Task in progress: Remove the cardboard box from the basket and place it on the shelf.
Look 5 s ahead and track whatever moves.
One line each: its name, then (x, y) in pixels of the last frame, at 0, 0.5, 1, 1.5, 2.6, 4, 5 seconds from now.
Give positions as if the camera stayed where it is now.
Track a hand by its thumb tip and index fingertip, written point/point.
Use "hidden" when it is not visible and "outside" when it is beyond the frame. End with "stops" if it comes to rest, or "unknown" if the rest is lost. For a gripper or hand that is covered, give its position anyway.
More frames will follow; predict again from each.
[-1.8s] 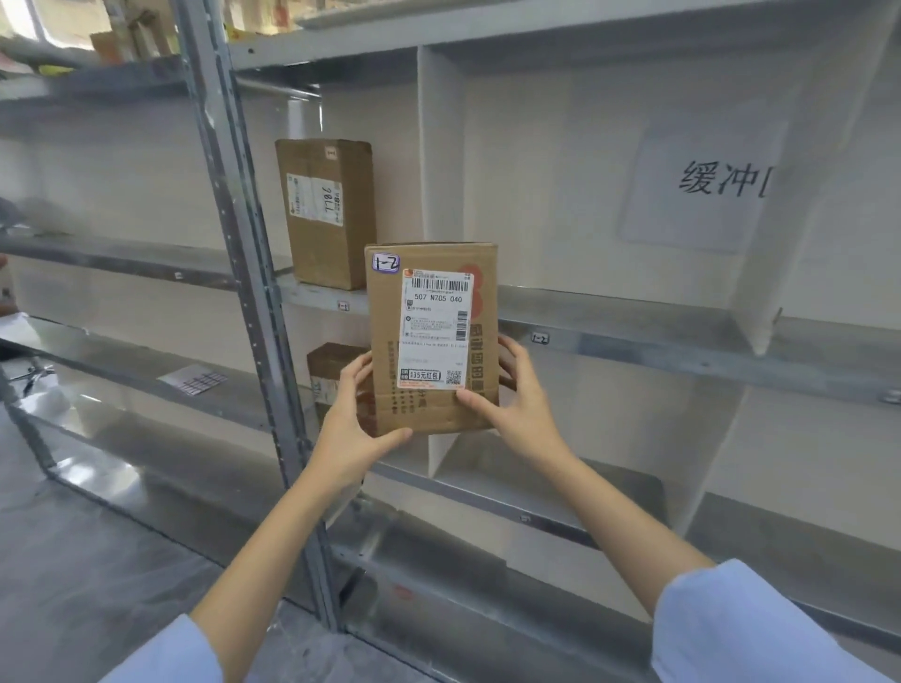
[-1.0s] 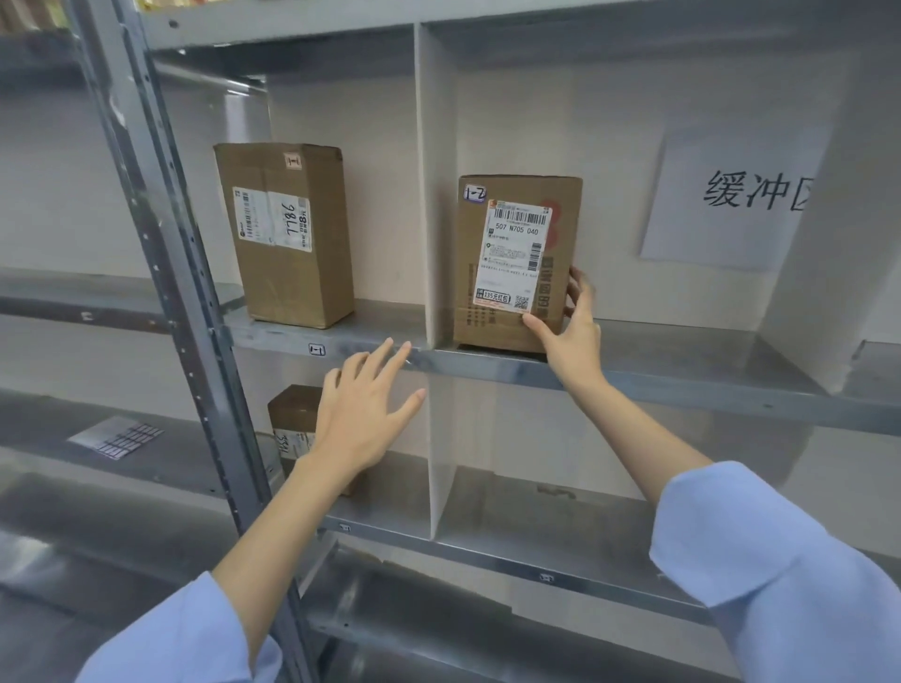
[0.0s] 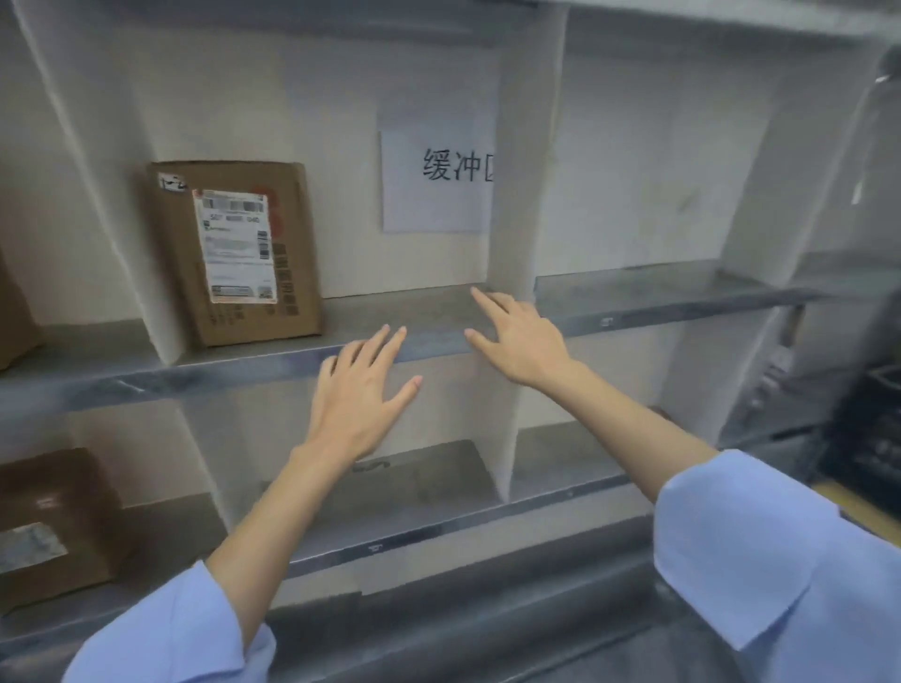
left hand: (417, 377)/(402, 330) (893, 419)/(840, 357) outside outside outside outside outside
right hand: (468, 325)/(475, 283) outside outside outside outside outside outside

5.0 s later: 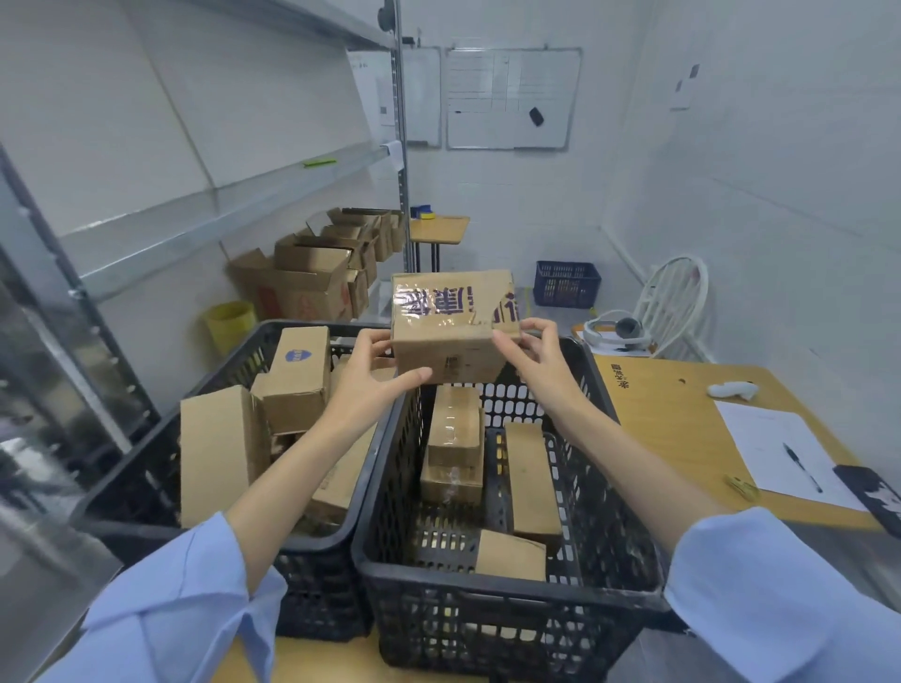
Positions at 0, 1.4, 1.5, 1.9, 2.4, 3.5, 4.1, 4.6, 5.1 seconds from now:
square cardboard box labeled 2-2: (455, 325) outside outside hidden hidden hidden hidden hidden hidden
right hand: (494, 335)/(513, 324) outside outside unknown

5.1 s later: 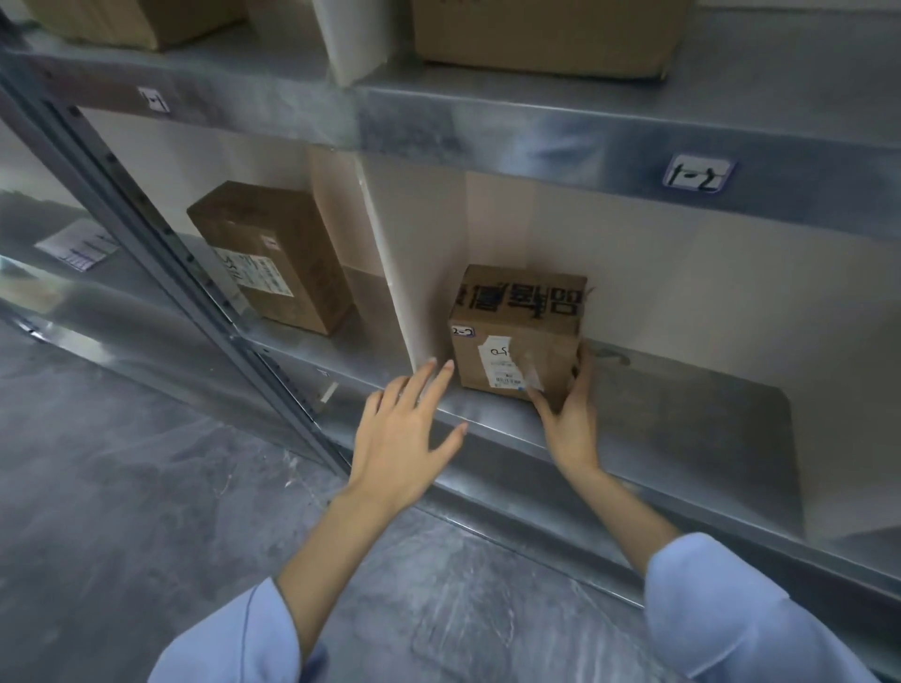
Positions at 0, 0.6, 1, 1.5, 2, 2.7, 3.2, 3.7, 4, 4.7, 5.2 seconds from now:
left hand: (463, 420)/(444, 361) (569, 441)/(563, 357) outside unknown
right hand: (529, 388)/(579, 341) (625, 425)/(690, 365) outside unknown

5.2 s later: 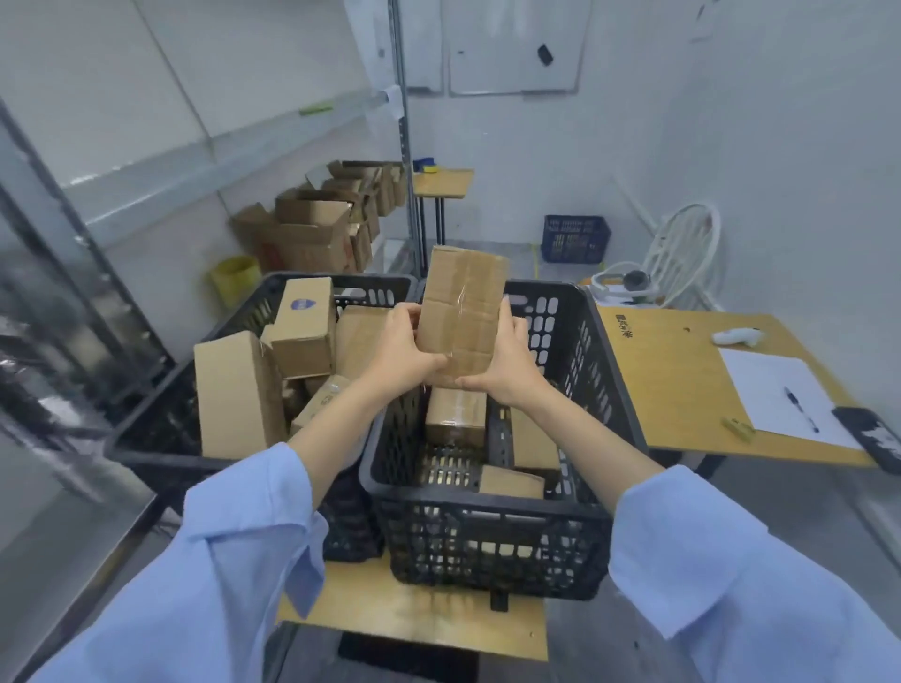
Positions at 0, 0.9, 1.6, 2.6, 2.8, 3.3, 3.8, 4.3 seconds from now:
small cardboard box labeled 1-4: (460, 315) (298, 412) outside hidden hidden outside outside outside
left hand: (450, 358)/(427, 309) (307, 482)/(197, 407) outside unknown
right hand: (449, 381)/(509, 293) (308, 444)/(320, 363) outside unknown

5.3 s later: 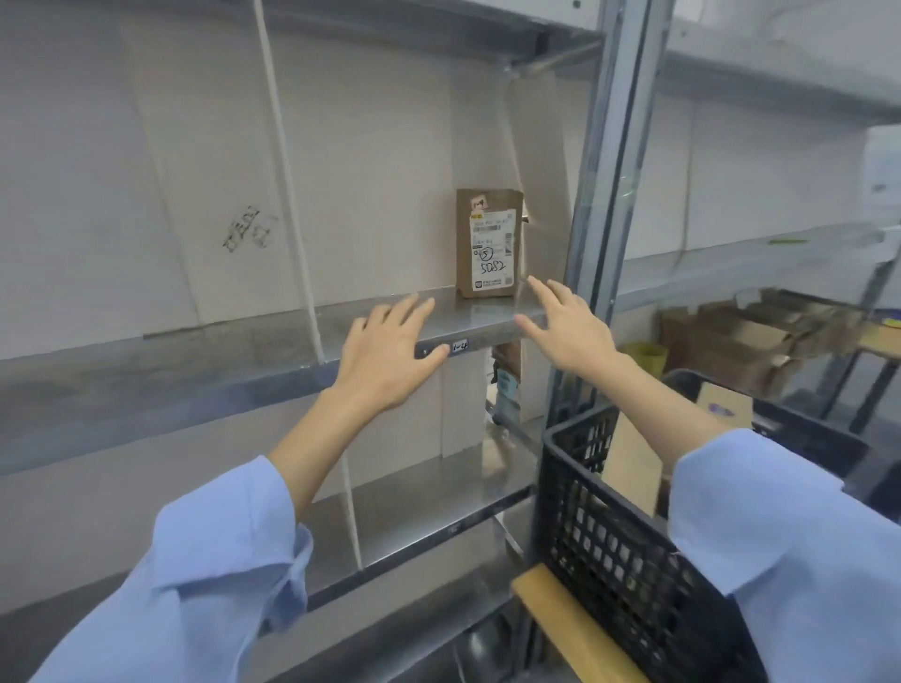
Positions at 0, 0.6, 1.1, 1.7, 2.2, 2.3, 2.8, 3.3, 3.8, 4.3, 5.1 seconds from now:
taped cardboard box labeled 2-4: (873, 630) (873, 630) (873, 630) (873, 630) (886, 626) (880, 628) (878, 640) (894, 636) outside outside outside
left hand: (444, 338)/(429, 293) (728, 507)/(708, 420) outside outside outside/(872, 581) outside/(863, 587) outside/(865, 617) outside/(860, 601) outside outside outside
right hand: (515, 310)/(531, 273) (833, 526)/(870, 460) outside outside outside (891, 675)/outside outside outside outside outside outside

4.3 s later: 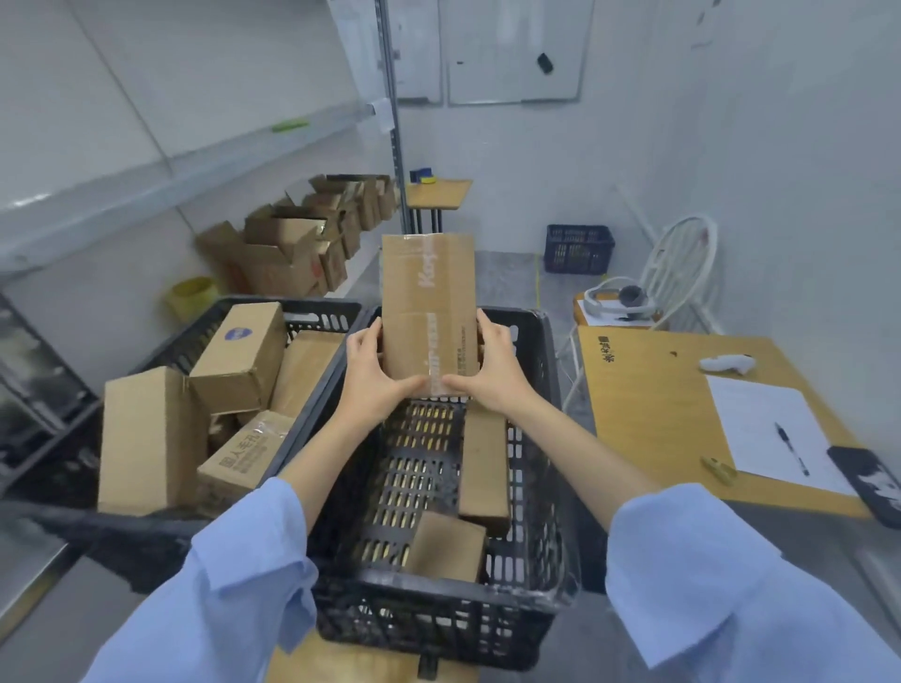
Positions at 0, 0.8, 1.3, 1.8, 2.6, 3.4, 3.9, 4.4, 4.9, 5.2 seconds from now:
taped cardboard box labeled 2-4: (429, 314) (332, 316) (113, 356) outside outside hidden outside outside outside outside
left hand: (430, 377)/(383, 315) (307, 364)/(262, 312) (27, 439)/outside outside unknown
right hand: (441, 380)/(480, 308) (349, 350)/(380, 303) (116, 385)/(174, 343) outside unknown

